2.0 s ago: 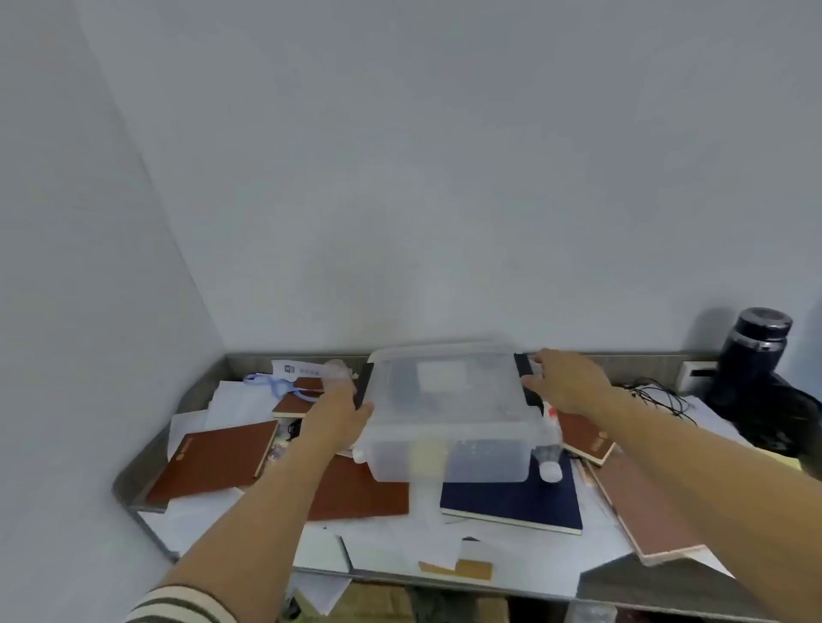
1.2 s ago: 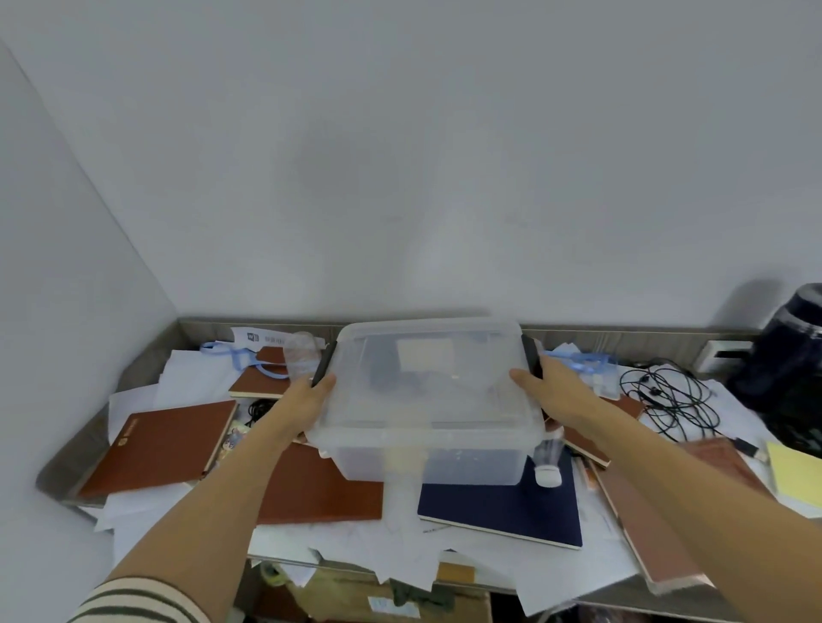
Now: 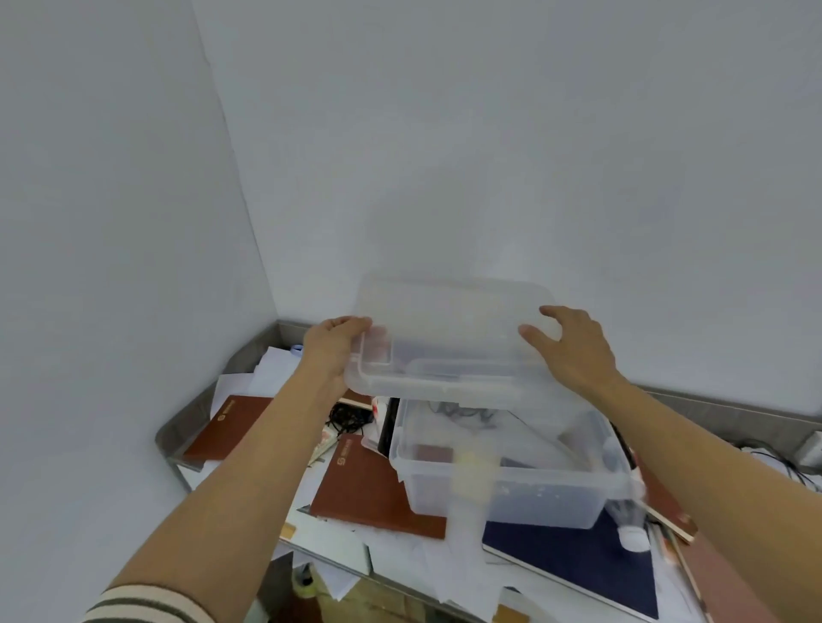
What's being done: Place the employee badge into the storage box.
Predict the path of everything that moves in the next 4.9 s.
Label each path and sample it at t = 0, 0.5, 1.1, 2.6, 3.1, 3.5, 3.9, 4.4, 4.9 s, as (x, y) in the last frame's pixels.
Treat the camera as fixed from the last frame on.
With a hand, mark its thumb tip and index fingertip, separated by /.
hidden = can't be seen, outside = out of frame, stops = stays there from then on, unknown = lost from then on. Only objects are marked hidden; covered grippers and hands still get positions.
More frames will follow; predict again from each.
clear plastic box lid: (456, 337) (318, 377) (273, 401) stops
badge with light blue lanyard: (323, 360) (323, 360) (323, 360) (356, 285) (450, 346) (571, 428) (530, 456) (512, 464) (511, 446)
left hand: (372, 328)/(368, 327) (238, 402)/(236, 402) (269, 414)/(256, 409) (367, 336)/(341, 302) (427, 358)/(431, 360) (435, 365)/(436, 364) (419, 386)/(419, 380) (470, 418)/(500, 404) (457, 390)/(446, 391)
right hand: (523, 325)/(542, 308) (397, 336)/(399, 328) (341, 356)/(346, 350) (390, 169)/(378, 173) (489, 233)/(479, 238) (531, 346)/(524, 354) (497, 406)/(500, 415) (551, 494)/(542, 471) (545, 486)/(540, 464)

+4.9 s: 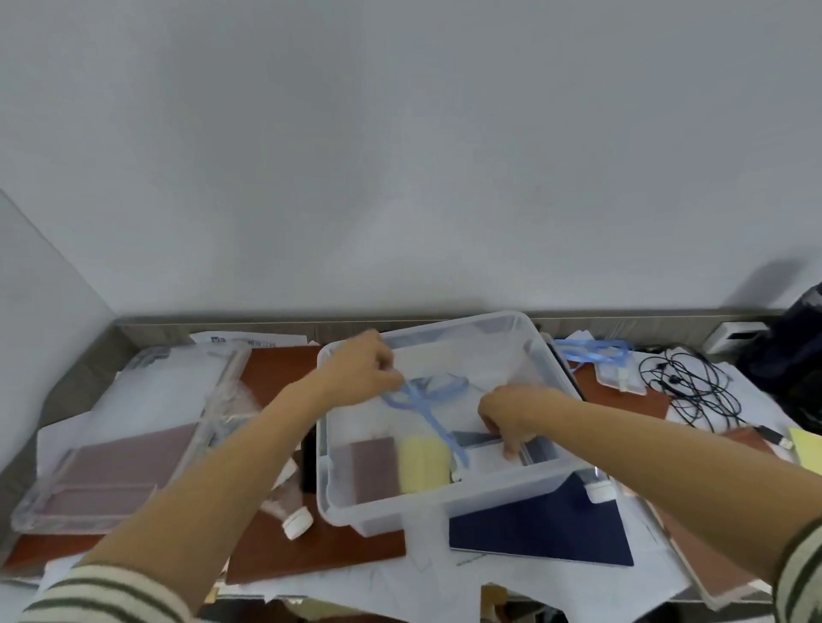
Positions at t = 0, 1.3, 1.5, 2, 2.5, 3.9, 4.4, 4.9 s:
badge with light blue lanyard: (485, 460) (556, 460) (556, 460) (556, 460) (556, 460) (556, 460) hidden hidden
badge with light blue lanyard: (616, 371) (616, 371) (616, 371) (608, 373) (650, 318) (510, 424) (485, 460) (496, 473)
left hand: (396, 378)/(383, 387) (521, 350)/(514, 337) (563, 357)/(547, 344) (564, 360)/(552, 350) (545, 346)/(540, 340) (371, 370)/(373, 384) (394, 473)/(379, 467) (416, 403)/(413, 393)
right hand: (510, 456)/(499, 430) (645, 343)/(641, 349) (665, 402)/(633, 374) (636, 373)/(608, 353) (649, 299)/(636, 297) (500, 399)/(486, 395) (507, 450)/(490, 436) (517, 395)/(503, 376)

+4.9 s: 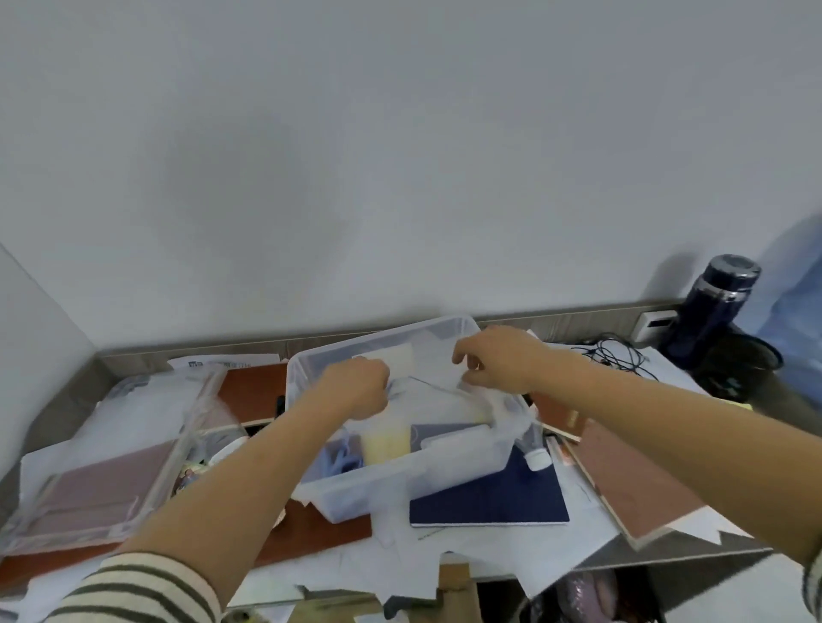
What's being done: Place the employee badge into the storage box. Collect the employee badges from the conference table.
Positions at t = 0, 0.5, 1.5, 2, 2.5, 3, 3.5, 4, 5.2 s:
left hand: (382, 389)/(380, 383) (784, 416)/(764, 407) unknown
right hand: (465, 373)/(455, 360) outside unknown

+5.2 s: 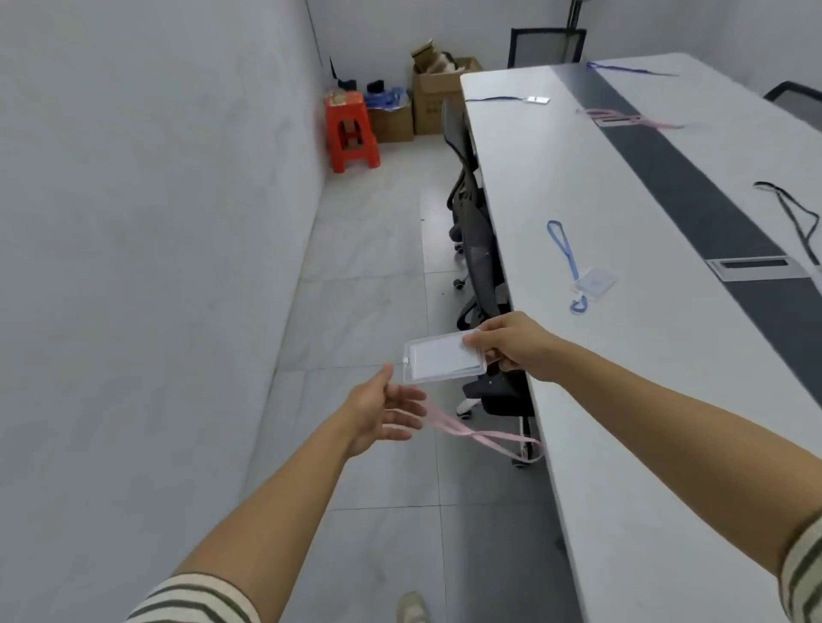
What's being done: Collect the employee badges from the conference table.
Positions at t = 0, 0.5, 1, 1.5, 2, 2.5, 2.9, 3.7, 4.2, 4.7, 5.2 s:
badge with pink lanyard: (444, 357) (393, 329) (443, 243) (472, 254) (452, 248) (382, 204) (336, 154) (368, 99) hidden hidden hidden
badge with light blue lanyard: (595, 283) (595, 283) (595, 283) (583, 281) (531, 240) (407, 151) (358, 142) (372, 98) (391, 75) (429, 68) (458, 76)
left hand: (388, 366)/(423, 404) (364, 303)/(371, 309) (438, 219)/(436, 224) (476, 228)/(476, 230) (457, 219)/(464, 228) (378, 174)/(392, 184) (327, 129)/(339, 132) (361, 80)/(365, 82) (388, 53)/(391, 58) (434, 46)/(434, 51) (469, 59)/(468, 64)
right hand: (465, 345)/(474, 350) (420, 328)/(426, 334) (559, 267)/(561, 273) (570, 285)/(594, 271) (549, 227)/(550, 235) (417, 137)/(420, 137) (365, 131)/(371, 132) (382, 92)/(384, 97) (422, 71)/(424, 79) (474, 74)/(476, 79) (516, 85)/(529, 90)

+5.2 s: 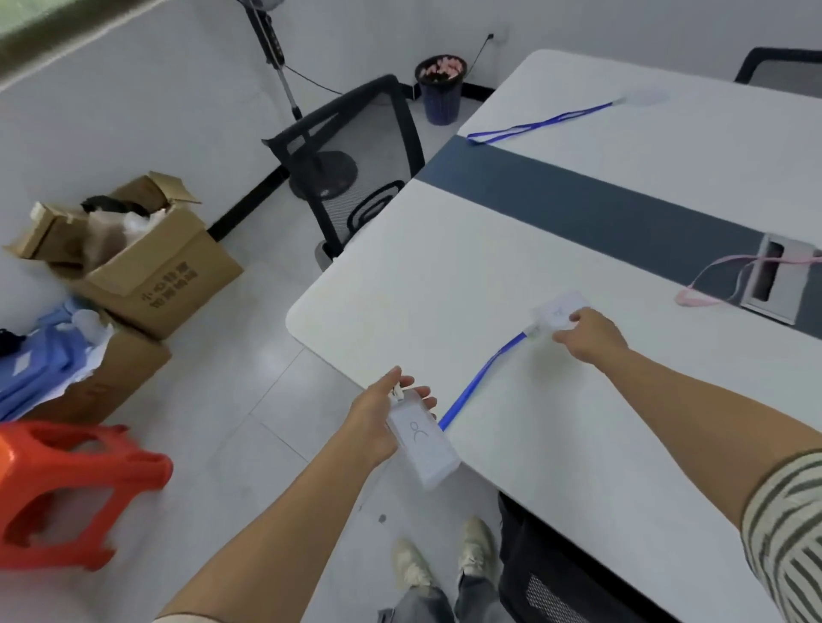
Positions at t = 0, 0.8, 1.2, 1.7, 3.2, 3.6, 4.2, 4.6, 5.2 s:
badge with light blue lanyard: (423, 439) (358, 388) (208, 334) (126, 233) hidden hidden hidden hidden hidden
badge with dark blue lanyard: (560, 313) (433, 324) (261, 256) (161, 226) (298, 47) (369, 28) (460, 17) (518, 20) (598, 30)
left hand: (407, 374)/(416, 387) (349, 335)/(356, 347) (196, 283)/(212, 295) (89, 193)/(100, 196) outside outside outside outside outside
right hand: (554, 335)/(574, 319) (436, 297)/(442, 300) (236, 226)/(237, 219) (137, 201)/(151, 197) (337, 33)/(333, 33) (403, 19)/(404, 24) (479, 25)/(479, 33) (541, 37)/(539, 44) (626, 65)/(638, 78)

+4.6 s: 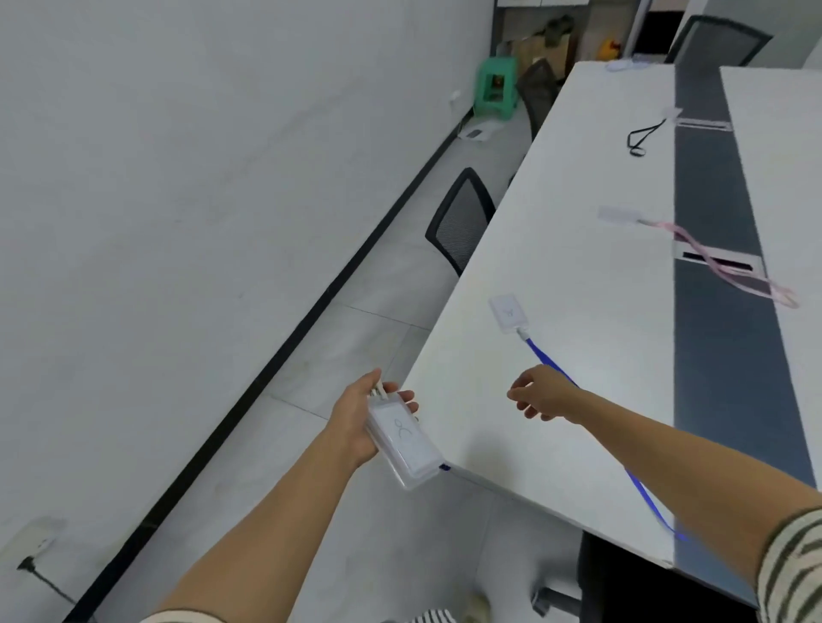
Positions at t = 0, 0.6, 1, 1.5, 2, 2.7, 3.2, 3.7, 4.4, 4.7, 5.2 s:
badge with dark blue lanyard: (405, 439) (414, 314) (400, 298) (407, 298) (376, 291) hidden hidden hidden hidden hidden hidden
badge with dark blue lanyard: (509, 312) (508, 305) (507, 310) (454, 251) (401, 276) (350, 203) (417, 166) (475, 148) (508, 184) (512, 183) (484, 161)
badge with pink lanyard: (618, 216) (618, 216) (618, 216) (618, 216) (618, 216) (618, 216) (618, 216) (618, 216) (621, 214) (611, 215) (549, 165)
left hand: (388, 374)/(397, 393) (413, 274)/(416, 285) (403, 266)/(405, 274) (412, 266)/(410, 272) (365, 244)/(377, 250) (329, 161)/(333, 168) (412, 128)/(410, 132) (483, 113)/(478, 115) (527, 155)/(523, 155) (531, 154)/(528, 155) (497, 130)/(493, 132)
right hand: (512, 394)/(514, 398) (511, 308)/(519, 302) (494, 312)/(520, 295) (467, 233)/(475, 223) (409, 266)/(418, 260) (353, 198)/(348, 201) (424, 156)/(422, 163) (529, 167)/(531, 176) (603, 200)/(633, 220) (597, 209)/(630, 212) (551, 152)/(552, 154)

